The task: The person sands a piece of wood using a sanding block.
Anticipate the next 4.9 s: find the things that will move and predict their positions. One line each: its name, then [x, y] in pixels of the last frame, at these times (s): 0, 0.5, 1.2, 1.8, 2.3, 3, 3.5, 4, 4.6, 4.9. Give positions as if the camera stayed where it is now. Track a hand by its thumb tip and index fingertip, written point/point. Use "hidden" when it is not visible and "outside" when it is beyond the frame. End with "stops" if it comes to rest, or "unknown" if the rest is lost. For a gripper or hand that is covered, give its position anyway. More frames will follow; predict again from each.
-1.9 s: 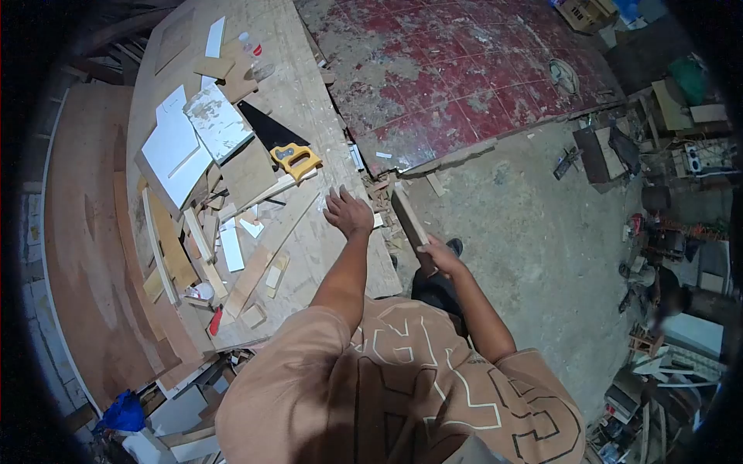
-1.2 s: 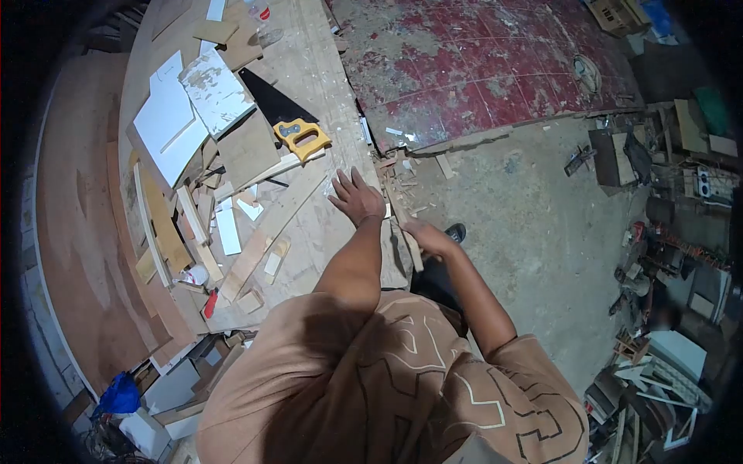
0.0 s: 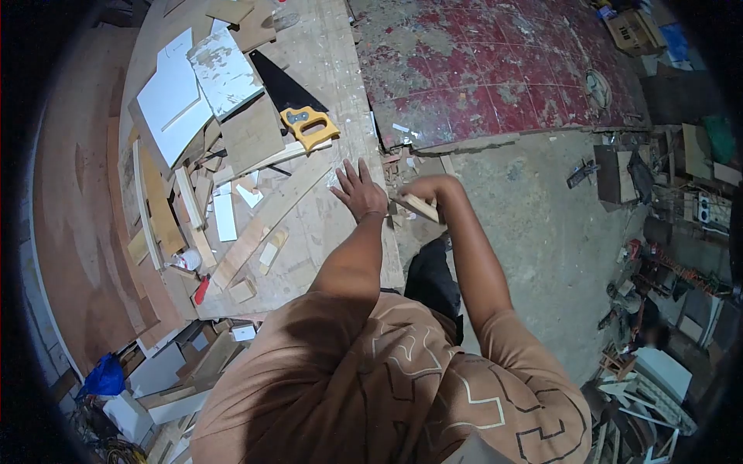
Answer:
wooden sanding block: [416, 206] [409, 201] [404, 205] [412, 208] [421, 213] [405, 196] [405, 201] [407, 208] [414, 214] [407, 202]

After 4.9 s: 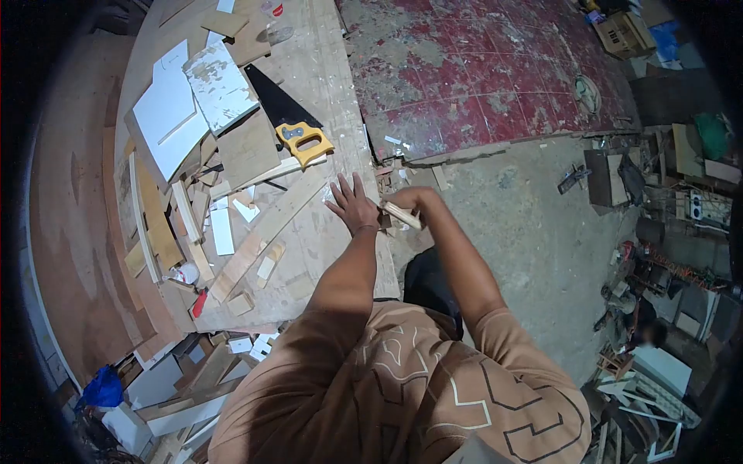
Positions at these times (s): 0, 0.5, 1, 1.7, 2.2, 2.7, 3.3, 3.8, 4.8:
wooden sanding block: [401, 216] [402, 215] [401, 220] [391, 198] [398, 214] [398, 220] [405, 233] [403, 231] [407, 242]
right hand: [385, 211]/[391, 215] [384, 219]/[394, 217] [384, 219]/[394, 214] [384, 217]/[395, 219] [384, 212]/[391, 222] [386, 204]/[391, 220] [410, 208]/[405, 229] [411, 216]/[400, 226] [415, 226]/[400, 239]

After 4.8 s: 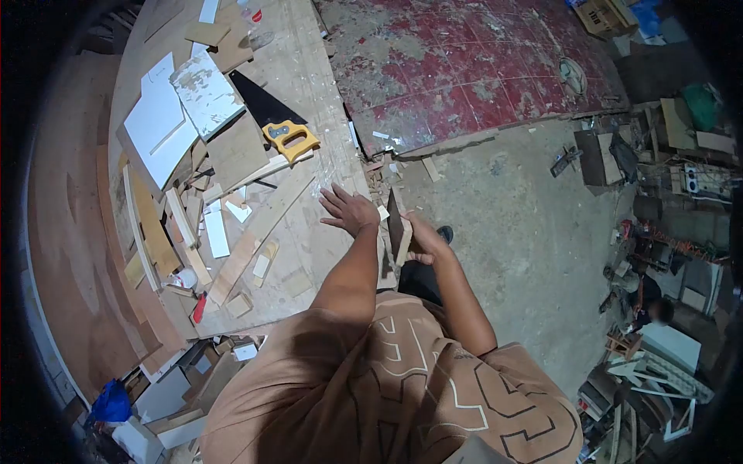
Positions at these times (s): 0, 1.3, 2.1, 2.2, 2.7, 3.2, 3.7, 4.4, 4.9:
wooden sanding block: [398, 229] [398, 219] [394, 217] [394, 220] [400, 218] [398, 223] [403, 220] [395, 214] [393, 215]
right hand: [405, 211]/[390, 226] [399, 206]/[391, 220] [391, 199]/[384, 212] [400, 204]/[389, 218] [414, 205]/[390, 216] [412, 210]/[389, 216] [417, 208]/[392, 211] [402, 200]/[389, 213] [394, 198]/[385, 212]

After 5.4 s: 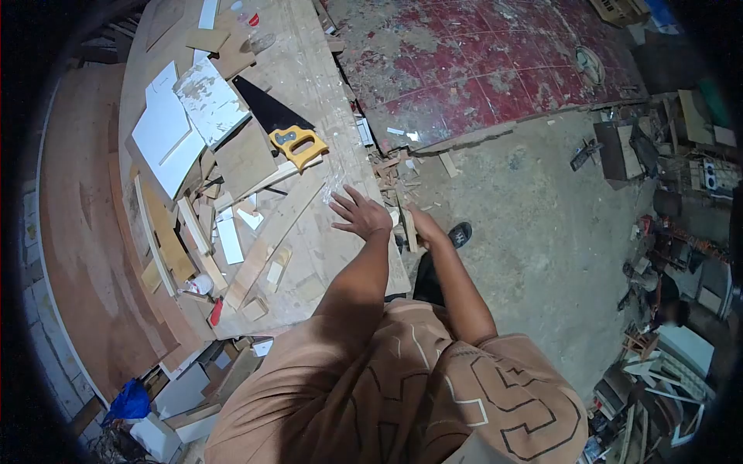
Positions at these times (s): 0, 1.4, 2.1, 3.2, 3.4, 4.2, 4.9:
right hand: [405, 203]/[398, 218] [421, 203]/[401, 210] [426, 209]/[407, 216] [413, 213]/[406, 228] [405, 206]/[396, 220] [397, 201]/[401, 222] [396, 196]/[395, 215]

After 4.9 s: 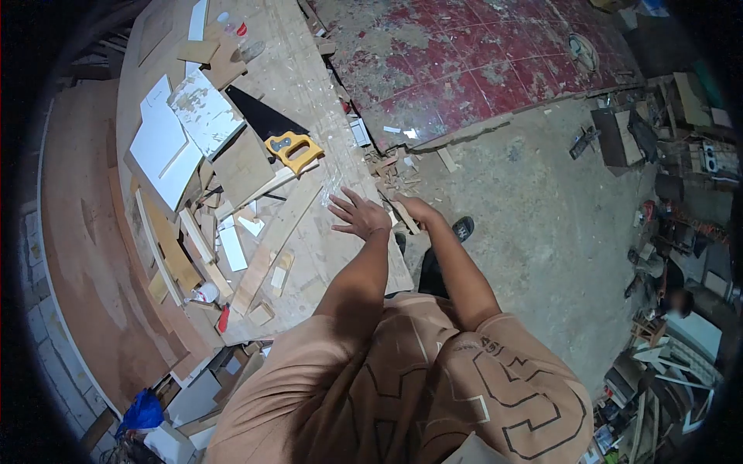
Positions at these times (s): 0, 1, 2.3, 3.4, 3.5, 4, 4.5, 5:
wooden sanding block: [403, 216] [406, 216] [410, 198] [457, 200] [450, 205] [431, 214] [431, 224] [425, 230]
small pale wood piece: hidden [393, 218] [393, 217] [370, 219] [359, 221] [357, 227] [352, 230] [363, 236]
right hand: [393, 195]/[394, 215] [416, 200]/[401, 210] [416, 216]/[422, 200] [467, 210]/[470, 198] [461, 213]/[462, 201] [442, 222]/[443, 207] [438, 230]/[440, 218] [433, 233]/[430, 226]

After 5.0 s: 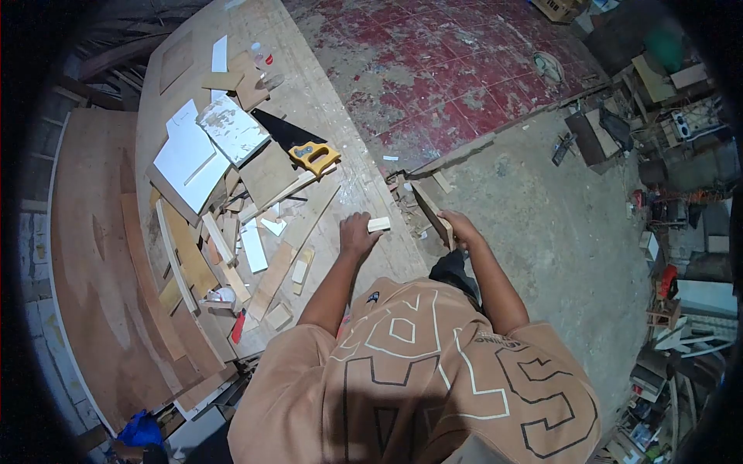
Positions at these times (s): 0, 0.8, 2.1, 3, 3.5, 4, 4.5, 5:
wooden sanding block: [432, 213] [433, 220] [429, 214] [414, 214] [415, 223] [416, 224] [414, 223] [411, 214]
small pale wood piece: [378, 224] [398, 220] [403, 216] hidden hidden hidden hidden hidden
left hand: [382, 235]/[369, 221] [393, 228]/[394, 212] [404, 225]/[400, 210] [386, 197]/[373, 186] stops
right hand: [440, 213]/[436, 212] [445, 219]/[429, 225] [440, 212]/[427, 219] [409, 210]/[405, 212] [407, 202]/[408, 219] [408, 202]/[406, 219] [406, 201]/[407, 221] [403, 194]/[402, 217]

